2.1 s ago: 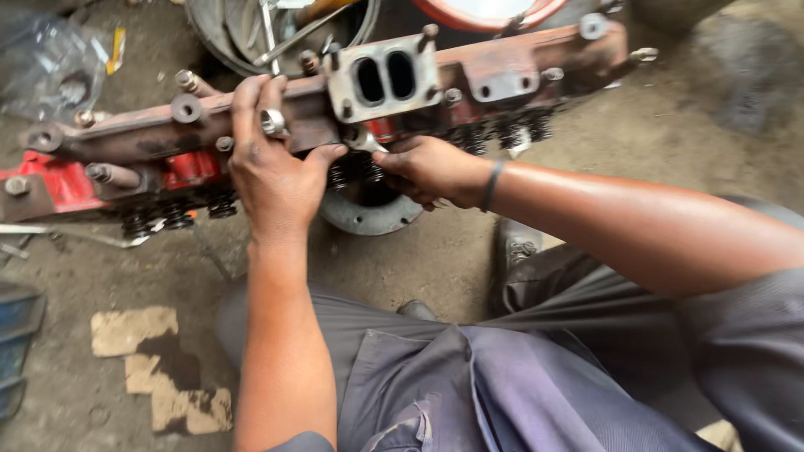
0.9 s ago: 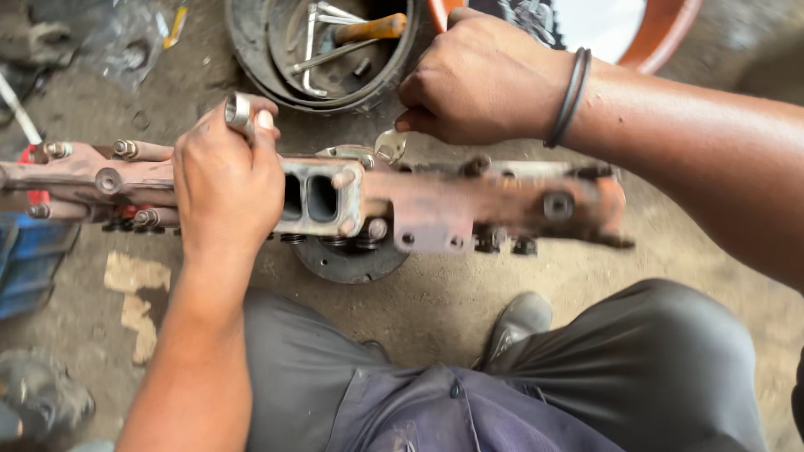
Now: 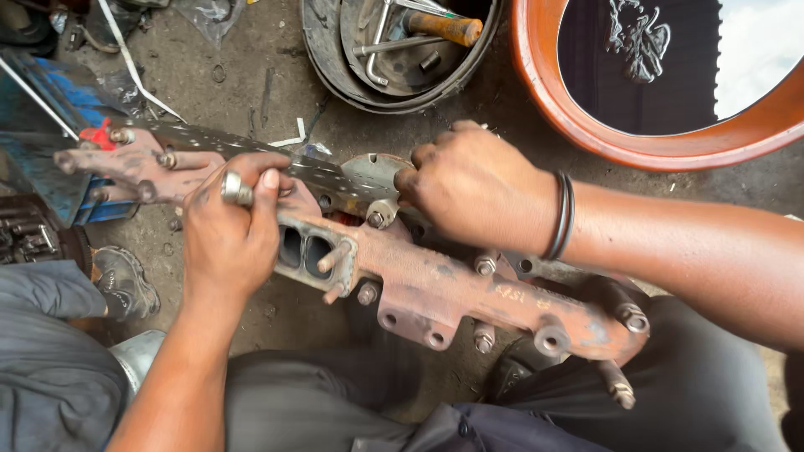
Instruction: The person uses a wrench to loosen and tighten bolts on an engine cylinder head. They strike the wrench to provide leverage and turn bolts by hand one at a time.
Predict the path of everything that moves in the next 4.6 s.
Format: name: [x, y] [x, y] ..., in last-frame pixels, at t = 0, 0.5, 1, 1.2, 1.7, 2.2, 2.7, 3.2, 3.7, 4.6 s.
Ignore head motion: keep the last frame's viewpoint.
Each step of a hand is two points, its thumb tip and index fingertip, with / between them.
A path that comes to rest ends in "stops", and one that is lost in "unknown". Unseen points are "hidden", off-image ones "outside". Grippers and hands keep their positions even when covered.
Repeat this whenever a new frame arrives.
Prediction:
open-end wrench: [433, 178] [438, 182] [388, 134] [374, 148] [434, 182] [368, 158] [364, 165] [365, 150] [424, 190] [358, 148]
long ring wrench: [234, 197] [233, 198] [239, 195] [250, 191] [260, 189] [267, 205] [258, 213] [262, 290] [258, 266] [252, 267]
engine cylinder head with rusty manifold: [327, 241] [326, 244] [324, 243] [328, 244] [330, 252] [319, 260] [319, 264] [306, 263] [312, 252] [303, 251]
manifold nut: [376, 217] [370, 209] [371, 207] [370, 212] [358, 227] [360, 232] [365, 237] [359, 231] [352, 225] [354, 218]
left hand: [272, 167]/[282, 156] [265, 166]/[272, 161] [267, 164]/[269, 157] [273, 169]/[275, 160] [273, 186]/[279, 168] [278, 198]/[270, 185] [272, 183]/[265, 183] [338, 247]/[325, 226] [330, 235]/[329, 231] [331, 236]/[324, 226]
right hand: [422, 200]/[424, 186] [420, 203]/[435, 193] [386, 183]/[422, 154] [370, 207]/[407, 171] [407, 229]/[422, 204] [368, 220]/[390, 188] [351, 230]/[375, 201] [347, 185]/[375, 160] [419, 217]/[444, 195] [332, 178]/[368, 157]

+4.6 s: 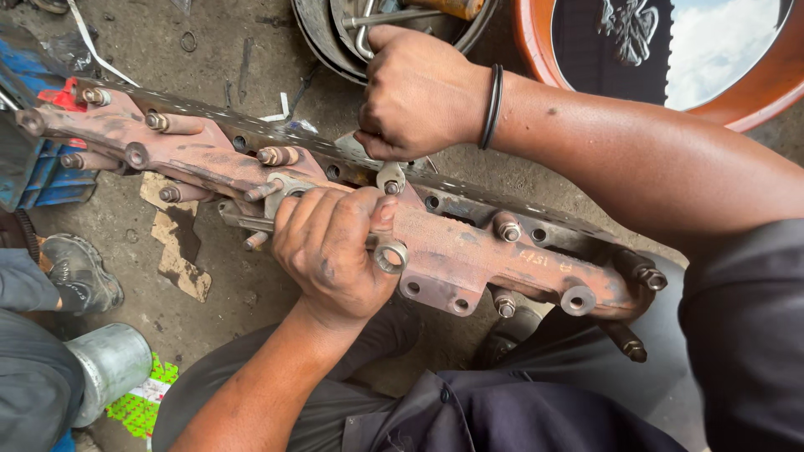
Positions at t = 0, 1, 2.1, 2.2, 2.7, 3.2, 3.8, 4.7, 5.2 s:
open-end wrench: [392, 113] [388, 104] [386, 115] [381, 106] [422, 111] [425, 99] [385, 117] [384, 116] [412, 116]
left hand: [396, 204]/[377, 193] [395, 203]/[376, 204] [398, 204]/[375, 196] [394, 199]/[376, 195] [386, 197]/[371, 197] [382, 194]/[368, 198] [400, 214]/[380, 198] [387, 206]/[365, 199] [380, 203]/[362, 195]
right hand: [363, 144]/[400, 123] [385, 166]/[421, 125] [384, 183]/[397, 133] [387, 174]/[404, 117] [402, 164]/[435, 122] [399, 143]/[453, 112] [376, 173]/[395, 122] [377, 176]/[397, 126] [396, 161]/[419, 128]

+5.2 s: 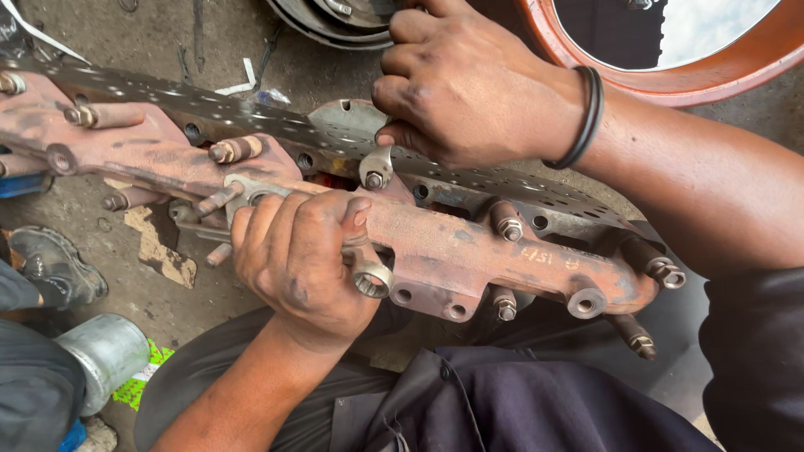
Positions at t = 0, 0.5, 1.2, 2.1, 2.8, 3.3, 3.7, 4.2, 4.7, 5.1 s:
open-end wrench: [402, 94] [430, 125] [446, 94] [356, 91] [368, 89] [379, 99] [378, 56] [427, 171] [450, 317] outside
long ring wrench: [276, 245] [279, 246] [277, 249] [274, 251] [271, 245] [272, 256] [263, 276] [232, 247] [243, 331] outside
engine cylinder head with rusty manifold: [317, 220] [317, 223] [313, 219] [313, 222] [313, 220] [318, 222] [307, 236] [213, 274] [198, 312] [198, 312]
left hand: [372, 214]/[349, 203] [361, 209]/[350, 206] [364, 201]/[351, 207] [385, 227]/[344, 203] [364, 227]/[341, 208] [368, 212]/[343, 212] [347, 220]/[331, 233] [306, 204]/[305, 221] [341, 383]/[315, 322] outside
right hand: [387, 150]/[412, 109] [429, 179]/[441, 131] [399, 132]/[442, 103] [342, 146]/[370, 106] [345, 148]/[382, 101] [357, 151]/[393, 118] [337, 83]/[399, 55] [395, 190]/[435, 149] [465, 346]/[473, 325] outside/[339, 451]

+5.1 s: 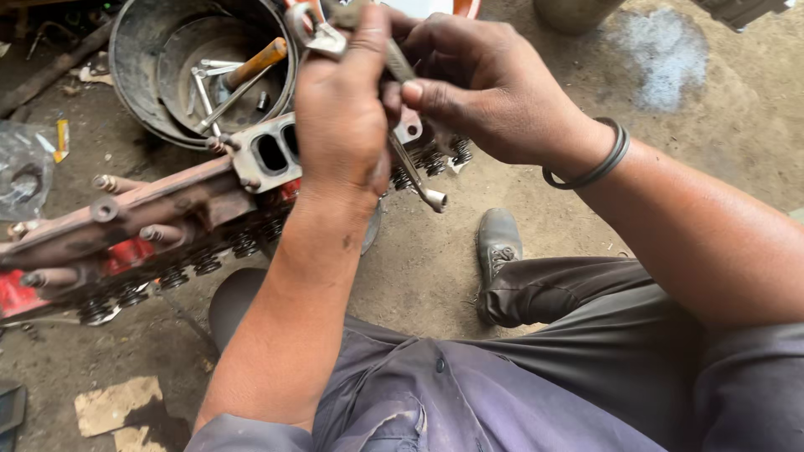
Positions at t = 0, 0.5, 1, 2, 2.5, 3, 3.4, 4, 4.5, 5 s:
open-end wrench: [387, 50] [264, 73] [241, 80] [260, 91] [284, 89] [292, 93] [300, 93] [298, 91] [300, 89] [306, 82]
long ring wrench: [381, 126] [348, 142] [456, 163] [369, 234] [448, 183] [349, 233] [457, 184] [426, 195] [353, 230] [359, 223]
engine cylinder head with rusty manifold: [258, 201] [258, 201] [258, 201] [270, 194] [270, 191] [274, 186] [274, 187] [272, 184] [262, 191] [265, 177]
manifold nut: hidden [339, 163] [367, 149] [363, 150] [365, 146] [369, 143] [370, 147] [368, 138] [363, 135] [363, 131]
left hand: [369, 1]/[408, 27] [221, 49]/[249, 49] [278, 68]/[266, 73] [298, 70]/[291, 85] [367, 111]/[332, 90] [369, 138]/[343, 106] [361, 133]/[339, 103] [362, 141]/[336, 105] [363, 139]/[339, 94] [365, 131]/[336, 102]
right hand: [410, 97]/[390, 71] [376, 145]/[373, 114] [444, 161]/[454, 152] [363, 233]/[361, 236] [420, 175]/[425, 187] [348, 204]/[341, 205] [426, 173]/[426, 175] [411, 191]/[411, 198] [345, 207]/[342, 212] [350, 196]/[352, 203]

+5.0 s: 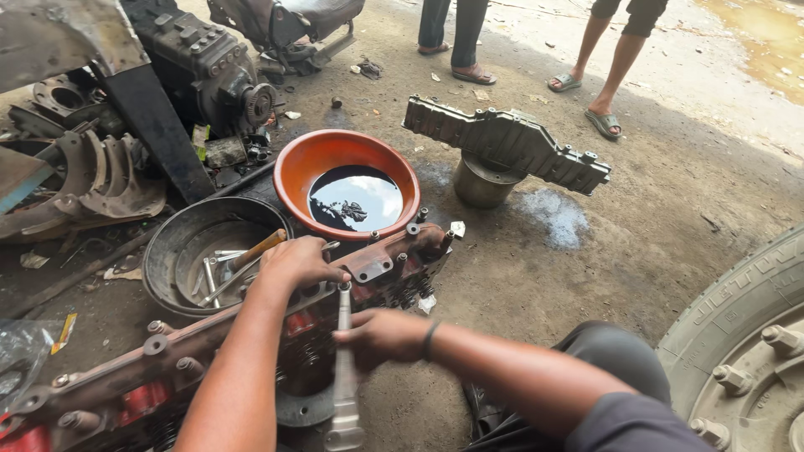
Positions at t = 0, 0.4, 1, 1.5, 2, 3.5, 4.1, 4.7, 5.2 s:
open-end wrench: [301, 255] [297, 254] [300, 258] [302, 253] outside outside outside outside outside
long ring wrench: [344, 358] [400, 310] [393, 326] [391, 336] [432, 325] [412, 336] [396, 342] [329, 369] [329, 391]
engine cylinder head with rusty manifold: [264, 329] [267, 325] [263, 329] [267, 341] [318, 306] [263, 349] [258, 341] [263, 339] [255, 350]
manifold nut: [344, 284] [343, 281] [343, 287] [350, 286] [381, 270] [347, 299] [338, 293] [344, 290] [333, 304]
left hand: [345, 284]/[321, 267] [342, 284]/[320, 271] [340, 286]/[321, 273] [352, 249]/[324, 250] [2, 326]/[6, 354] outside outside outside outside
right hand: [336, 334]/[336, 342] [385, 304]/[383, 308] [374, 313]/[373, 327] [369, 322]/[374, 342] [419, 346]/[425, 359] [395, 328]/[401, 346] [390, 361]/[399, 388] [293, 400]/[283, 432] [321, 385]/[316, 399]

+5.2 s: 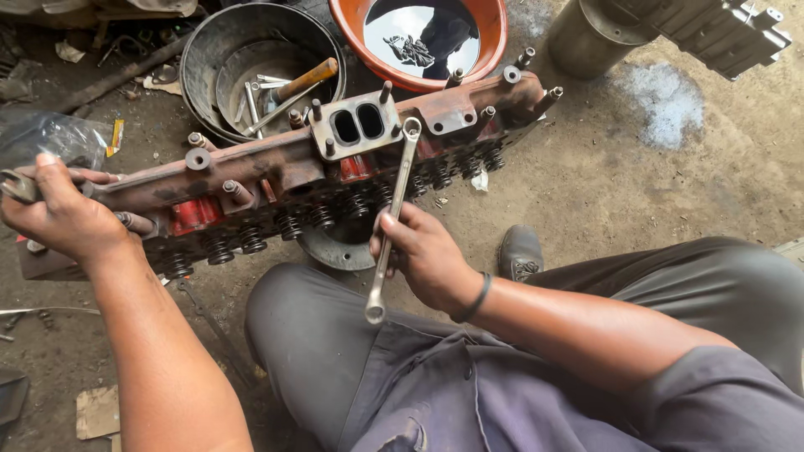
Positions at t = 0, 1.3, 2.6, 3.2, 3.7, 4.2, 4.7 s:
open-end wrench: [35, 191] hidden [43, 196] hidden hidden hidden [68, 227]
long ring wrench: [394, 216] [457, 191] [468, 194] [452, 204] [444, 193] [436, 199] [415, 204]
engine cylinder head with rusty manifold: [317, 169] [332, 165] [324, 172] [328, 173] [333, 173] [335, 177] [317, 179]
manifold nut: [412, 128] [419, 117] [417, 135] [416, 130] [416, 117] [413, 123] [394, 132]
left hand: [46, 163]/[45, 169] [70, 178]/[92, 185] [51, 169]/[77, 180] [69, 183]/[91, 189] [87, 208]/[105, 210] [93, 203]/[104, 210] [70, 200]/[94, 208]
right hand: [388, 209]/[381, 220] [451, 203]/[476, 231] [464, 184]/[467, 205] [438, 228]/[464, 251] [434, 216]/[452, 240] [427, 217]/[438, 242] [402, 211]/[409, 232]

